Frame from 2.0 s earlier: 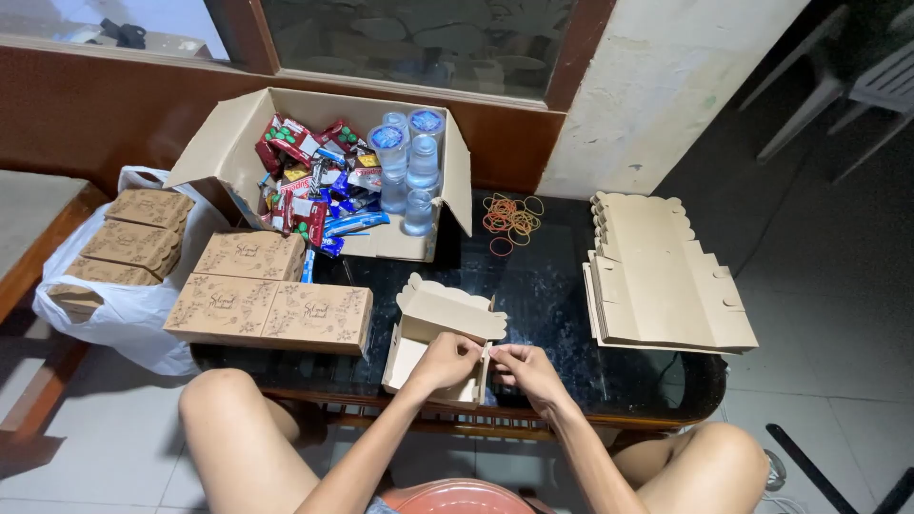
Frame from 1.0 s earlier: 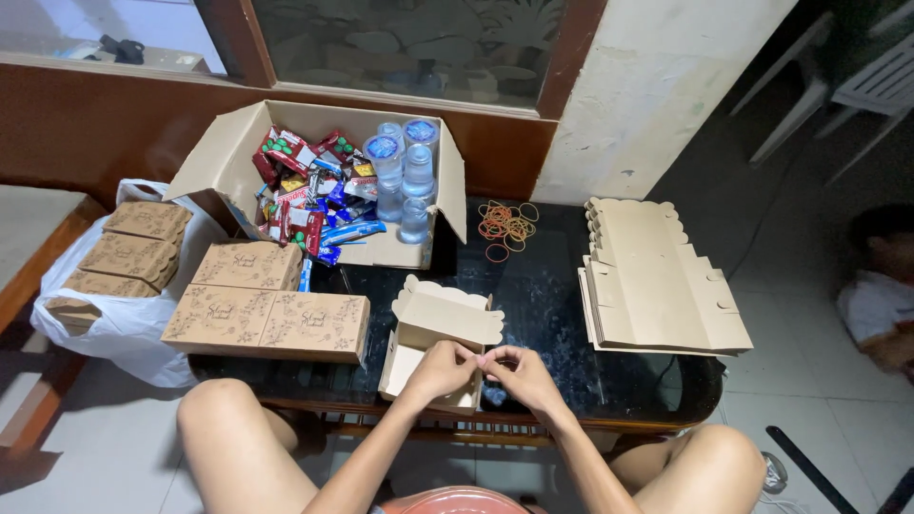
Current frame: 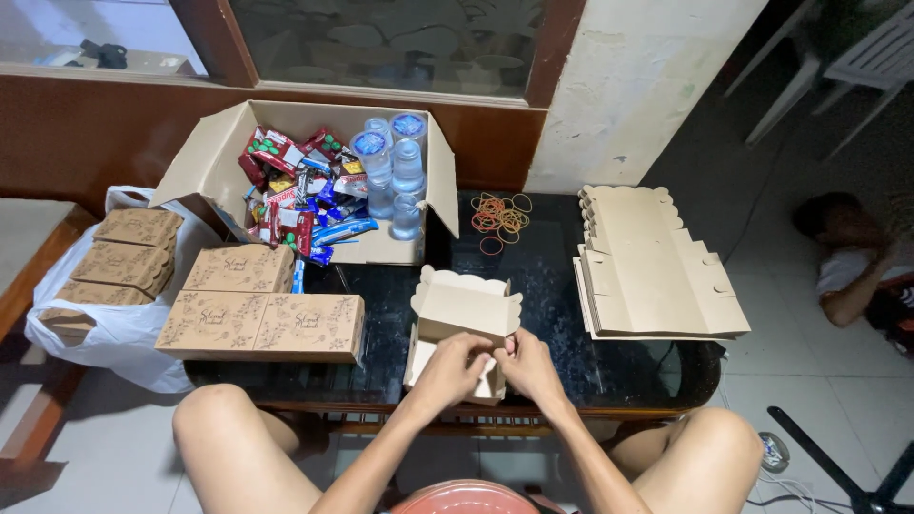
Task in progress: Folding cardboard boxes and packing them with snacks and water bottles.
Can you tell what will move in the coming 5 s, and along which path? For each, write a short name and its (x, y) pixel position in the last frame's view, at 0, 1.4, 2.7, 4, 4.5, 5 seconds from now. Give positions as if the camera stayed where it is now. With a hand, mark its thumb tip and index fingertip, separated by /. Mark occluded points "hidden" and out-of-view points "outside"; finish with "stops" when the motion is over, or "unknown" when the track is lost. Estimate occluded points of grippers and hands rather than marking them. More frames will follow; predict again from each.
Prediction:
small brown cardboard box with scalloped lid: (460, 336) (530, 342) stops
left hand: (485, 355)/(491, 345) (489, 354)/(483, 334) (490, 354)/(487, 349) (477, 357)/(481, 361) stops
right hand: (502, 354)/(510, 356) (492, 341)/(484, 355) stops

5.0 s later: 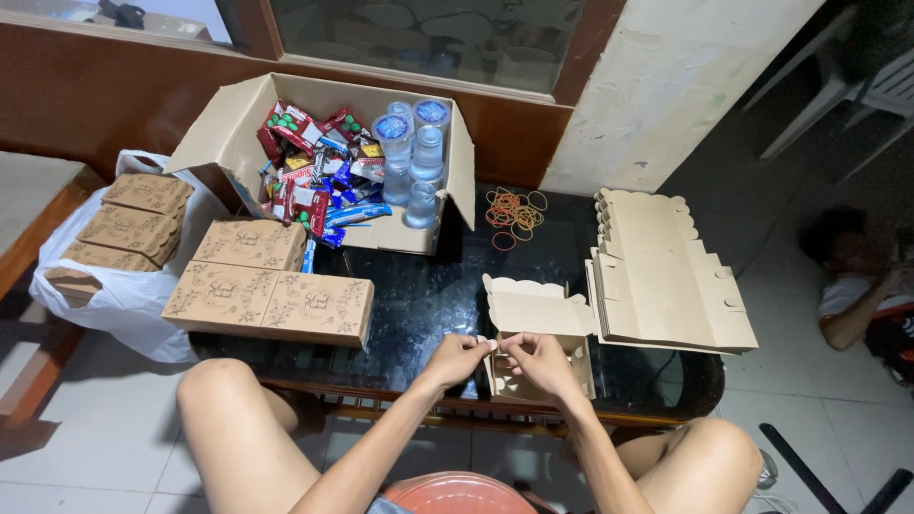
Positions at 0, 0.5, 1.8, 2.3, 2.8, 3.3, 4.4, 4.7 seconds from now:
small brown cardboard box with scalloped lid: (540, 343) (540, 341) (537, 343) (526, 336) (533, 337) (530, 335) (523, 349) (518, 349)
left hand: (494, 346)/(491, 356) (488, 346)/(486, 356) (500, 344)/(496, 349) (495, 351)/(485, 324) (492, 345)/(486, 322) (490, 346)/(477, 301) (476, 312)/(489, 307) (466, 315)/(487, 320)
right hand: (506, 347)/(498, 346) (501, 345)/(499, 343) (495, 352)/(494, 353) (529, 339)/(535, 337) (569, 339)/(588, 313) (557, 336)/(570, 316) (586, 314)/(582, 306) (583, 321)/(573, 309)

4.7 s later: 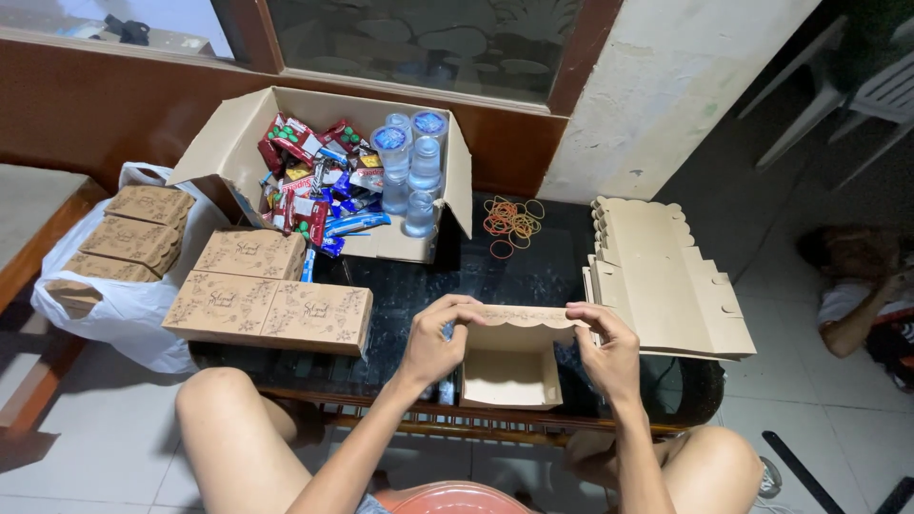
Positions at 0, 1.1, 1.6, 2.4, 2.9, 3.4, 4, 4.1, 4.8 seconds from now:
small brown cardboard box with scalloped lid: (514, 354) (446, 369) (496, 354) (502, 352) (496, 353) (492, 349) (481, 341) (479, 344) (447, 347)
left hand: (462, 320)/(483, 325) (505, 347)/(510, 339) (459, 316)/(469, 308) (454, 312)/(448, 310) (471, 321)/(456, 317) (468, 317)/(468, 293) (481, 324)/(469, 291) (484, 326)/(485, 312) (481, 342)/(490, 341)
right hand: (578, 325)/(568, 314) (510, 350)/(510, 343) (563, 329)/(556, 318) (564, 326)/(566, 312) (553, 329)/(564, 337) (546, 326)/(543, 318) (529, 329)/(524, 323) (526, 333)/(522, 331) (497, 355)/(499, 354)

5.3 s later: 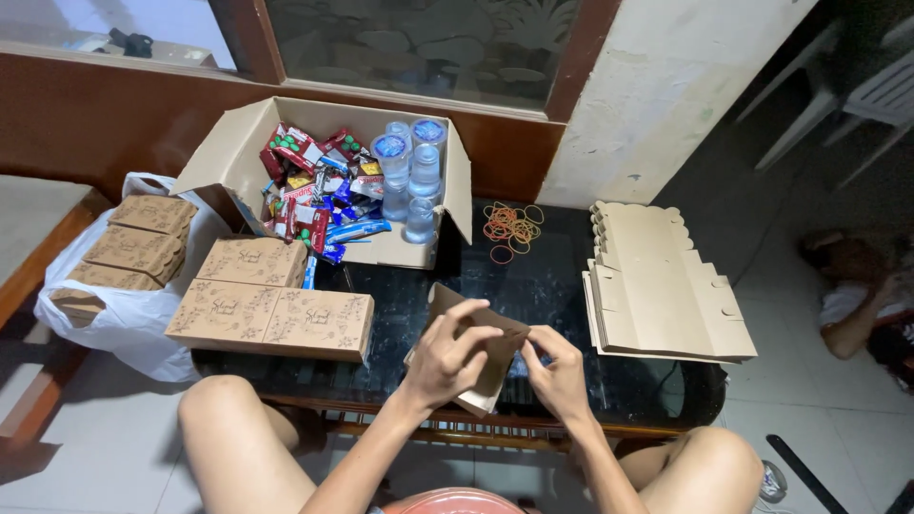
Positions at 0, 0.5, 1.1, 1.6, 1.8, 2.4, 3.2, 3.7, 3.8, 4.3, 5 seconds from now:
small brown cardboard box with scalloped lid: (470, 351) (509, 353) (521, 369) (518, 369) (517, 372) (525, 364) (515, 355) (512, 352) (512, 353) (505, 344) (459, 327)
left hand: (482, 344)/(498, 333) (465, 312)/(475, 299) (492, 338)/(495, 333) (491, 340)/(495, 336) (486, 347)/(490, 339) (498, 350)/(499, 336) (471, 325)/(480, 293) (474, 330)/(476, 316) (483, 333)/(476, 322) (464, 325)/(466, 322) (512, 344)/(510, 345)
right hand: (523, 339)/(511, 340) (560, 329)/(555, 334) (508, 349)/(518, 331) (516, 342)/(517, 343) (520, 342)/(522, 343) (552, 339)/(557, 309) (571, 327)/(580, 294) (552, 331)/(565, 310) (552, 331)/(563, 318) (556, 330)/(566, 333) (504, 353)/(515, 350)

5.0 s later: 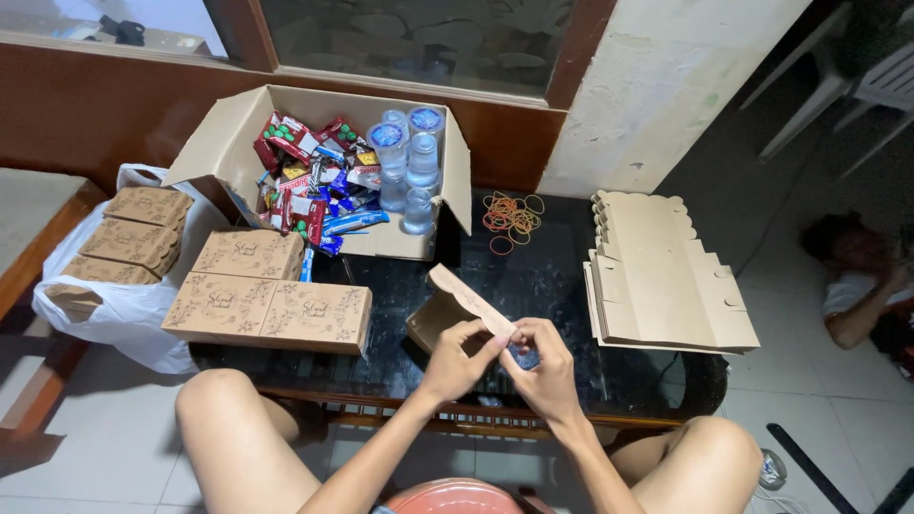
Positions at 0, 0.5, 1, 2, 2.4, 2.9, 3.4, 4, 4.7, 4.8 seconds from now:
small brown cardboard box with scalloped lid: (457, 320) (454, 318) (450, 315) (448, 320) (448, 324) (448, 327) (447, 324) (445, 327) (441, 335) (441, 335)
left hand: (511, 337)/(509, 337) (503, 334)/(504, 335) (499, 330)/(492, 334) (504, 334)/(500, 334) (506, 344)/(503, 336) (503, 346)/(493, 346) (496, 336)/(499, 332) (495, 340)/(500, 337) (491, 338)/(485, 351) (489, 338)/(481, 350)
right hand: (503, 346)/(515, 343) (499, 345)/(509, 334) (505, 339)/(506, 333) (506, 338)/(505, 336) (509, 337)/(507, 334) (508, 337)/(507, 335) (508, 341)/(509, 337) (505, 343)/(503, 340) (504, 341)/(500, 324) (503, 342)/(501, 325)

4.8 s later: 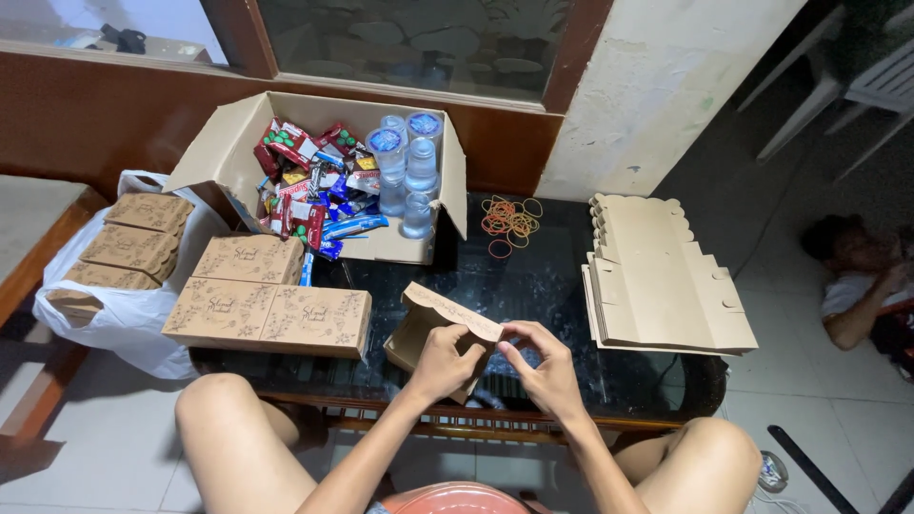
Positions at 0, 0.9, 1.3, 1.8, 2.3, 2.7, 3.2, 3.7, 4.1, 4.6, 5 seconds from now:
small brown cardboard box with scalloped lid: (440, 338) (446, 362) (461, 360) (512, 341) (525, 343) (536, 341) stops
left hand: (488, 340)/(480, 353) (497, 340)/(502, 335) (498, 342)/(500, 335) (476, 332)/(482, 327) (498, 346)/(499, 329) (505, 349)/(497, 333) (498, 348)/(500, 325) (490, 335)/(489, 317) (488, 333)/(488, 314) (485, 337)/(491, 322) (484, 338)/(492, 324)
right hand: (502, 345)/(499, 327) (503, 352)/(509, 349) (518, 341)/(526, 354) (564, 317)/(566, 325) (574, 317)/(571, 337) (509, 344)/(498, 337) (505, 338)/(499, 332) stops

